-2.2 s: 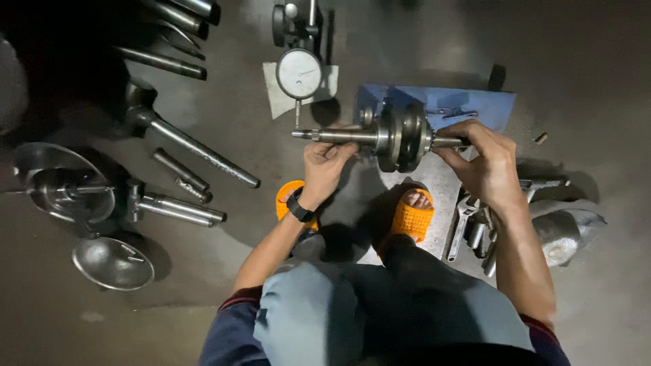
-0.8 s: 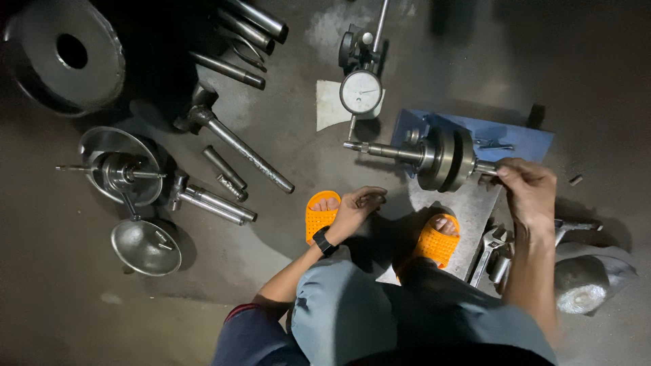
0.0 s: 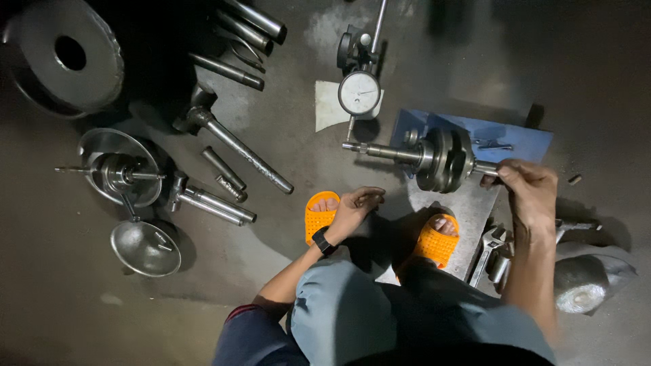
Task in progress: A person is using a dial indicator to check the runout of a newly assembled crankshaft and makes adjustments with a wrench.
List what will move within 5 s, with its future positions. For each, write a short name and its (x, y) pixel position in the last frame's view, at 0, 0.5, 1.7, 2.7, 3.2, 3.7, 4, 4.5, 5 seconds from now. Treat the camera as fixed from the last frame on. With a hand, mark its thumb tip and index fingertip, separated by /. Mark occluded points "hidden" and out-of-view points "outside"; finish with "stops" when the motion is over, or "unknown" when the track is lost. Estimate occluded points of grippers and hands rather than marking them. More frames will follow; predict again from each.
left hand: (378, 204)/(383, 198) (372, 197)/(381, 195) (381, 70)/(353, 16) (379, 68)/(351, 17) (378, 69)/(352, 17) (381, 72)/(351, 14) stops
right hand: (501, 177)/(494, 182) (491, 187)/(497, 163) (515, 170)/(492, 182) (512, 180)/(495, 163) (497, 182)/(498, 172) (490, 186)/(501, 167) (507, 181)/(493, 164) (495, 181)/(497, 171) (488, 187)/(499, 165)

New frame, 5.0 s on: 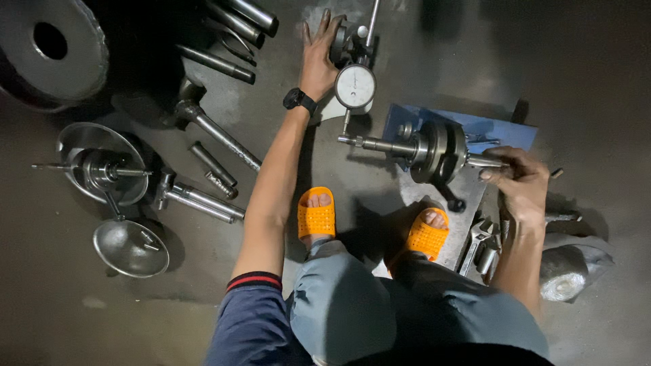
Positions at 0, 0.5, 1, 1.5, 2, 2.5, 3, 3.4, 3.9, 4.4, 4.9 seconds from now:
steel crankshaft with connecting rod: (437, 153) (438, 153) (437, 152) (437, 152) (437, 153) (439, 151) (458, 202) (521, 268) (483, 170) (604, 103) (528, 122)
left hand: (375, 69)/(347, 9) (371, 61)/(347, 8) (375, 65)/(347, 7) (376, 69)/(349, 9) (376, 68)/(348, 7) (351, 154)/(343, 138) (383, 200)/(386, 193) (541, 242)/(558, 255) (556, 251)/(568, 196) (212, 240)/(213, 214) (293, 225)/(300, 211)
right hand: (482, 180)/(492, 159) (497, 171)/(486, 170) (483, 178)/(493, 162) (486, 176)/(490, 163) (489, 169)/(487, 169) (485, 169)/(491, 164) (516, 232)/(521, 233) (523, 255)/(500, 206) (520, 190)/(468, 180) (614, 99)/(632, 91) (516, 135)/(548, 108)

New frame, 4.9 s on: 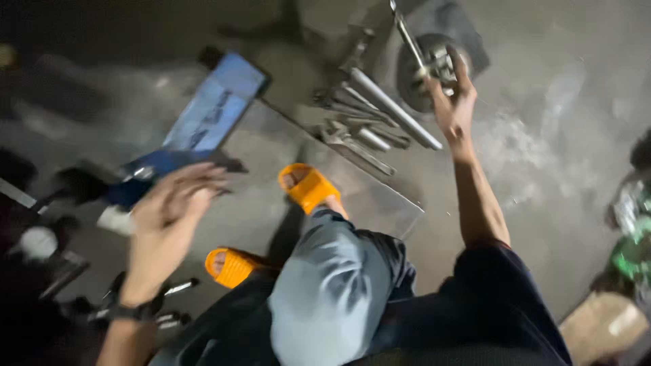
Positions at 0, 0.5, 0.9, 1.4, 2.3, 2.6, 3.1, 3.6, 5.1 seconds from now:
steel crankshaft with connecting rod: (435, 67) (390, 151) (367, 129) (362, 124) stops
left hand: (209, 195)/(219, 184) (333, 153)/(332, 145) (328, 143)/(326, 140) (324, 137)/(321, 130) (330, 181)/(331, 169) (334, 194)/(337, 183) (331, 191)/(335, 183) stops
right hand: (429, 82)/(448, 50) (422, 200)/(434, 112) (402, 137)/(399, 127) (393, 132)/(391, 120) (421, 117)/(414, 138) (413, 127)/(412, 135) (423, 116)/(411, 134) (415, 133)/(417, 122) (412, 120)/(413, 135)

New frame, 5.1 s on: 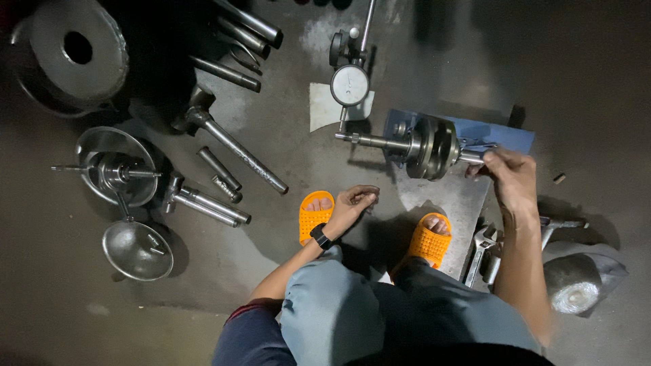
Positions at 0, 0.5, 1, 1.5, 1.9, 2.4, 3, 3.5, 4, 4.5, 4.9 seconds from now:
steel crankshaft with connecting rod: (431, 147) (432, 147) (431, 147) (431, 147) (432, 148) (431, 147) (431, 147) (432, 148) (442, 163) (496, 222) (536, 185)
left hand: (373, 202)/(378, 197) (374, 201)/(379, 196) (373, 202)/(378, 196) (373, 201)/(378, 196) (373, 201)/(378, 196) (372, 202)/(377, 196) (373, 200)/(377, 195) (374, 186)/(377, 180) (389, 159)/(391, 171) (603, 213)/(589, 242) (602, 210)/(625, 161)
right hand: (481, 157)/(476, 172) (471, 173)/(484, 156) (477, 161)/(474, 167) (492, 157)/(477, 165) (478, 163)/(476, 165) (474, 174)/(485, 155) (483, 161)/(476, 170) (474, 173)/(482, 157) (469, 189)/(487, 175) (513, 208)/(467, 183) (567, 210)/(517, 187)

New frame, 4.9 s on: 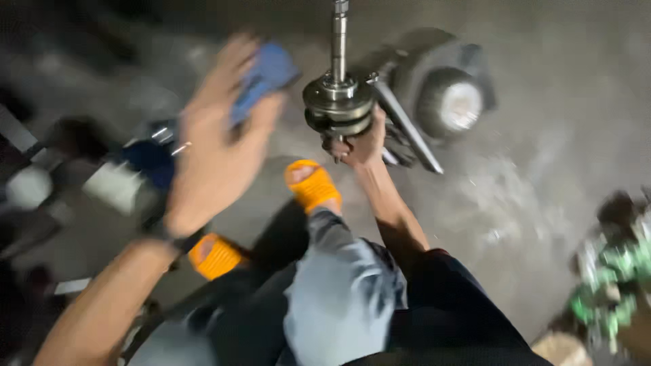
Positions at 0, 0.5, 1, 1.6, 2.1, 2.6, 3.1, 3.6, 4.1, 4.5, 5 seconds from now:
steel crankshaft with connecting rod: (339, 105) (413, 16) (366, 66) (286, 134) (266, 127) (271, 127) stops
left hand: (274, 101)/(262, 56) (119, 273)/(101, 246) (173, 235)/(159, 207) (234, 155)/(224, 147) (240, 151)/(239, 148) (249, 153)/(247, 148) (248, 156)/(245, 151) (282, 191)/(286, 185) stops
right hand: (376, 110)/(327, 115) (417, 16)/outside (358, 77)/(377, 43) (341, 165)/(328, 99) (297, 126)/(288, 117) (291, 123)/(281, 113) (296, 115)/(295, 100) (315, 111)/(323, 123) (315, 125)/(316, 106) (316, 117)/(320, 114) (312, 106)/(314, 108)

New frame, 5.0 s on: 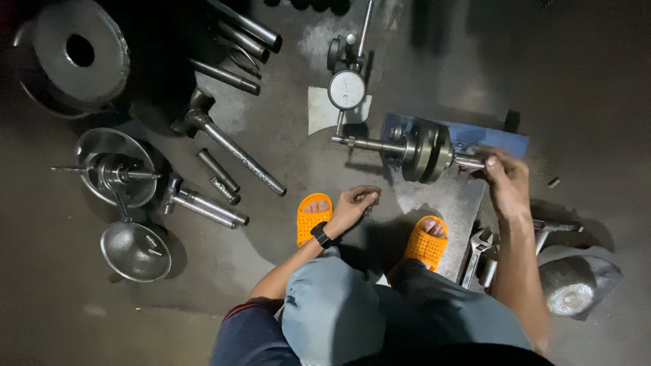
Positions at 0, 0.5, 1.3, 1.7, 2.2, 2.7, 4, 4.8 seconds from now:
steel crankshaft with connecting rod: (426, 150) (425, 150) (426, 151) (424, 152) (427, 156) (458, 218) (425, 154) (419, 153)
left hand: (376, 201)/(381, 197) (375, 198)/(379, 196) (376, 198)/(378, 196) (377, 198)/(379, 196) (368, 197)/(370, 194) (372, 157)/(387, 133) (382, 161)/(385, 161) (391, 158)/(395, 138)
right hand: (488, 164)/(471, 158) (465, 171)/(472, 166) (466, 170)/(474, 163) (499, 131)/(513, 128) (432, 138)/(444, 126) (510, 263)/(501, 245) (462, 173)/(464, 161) (504, 166)/(492, 175)

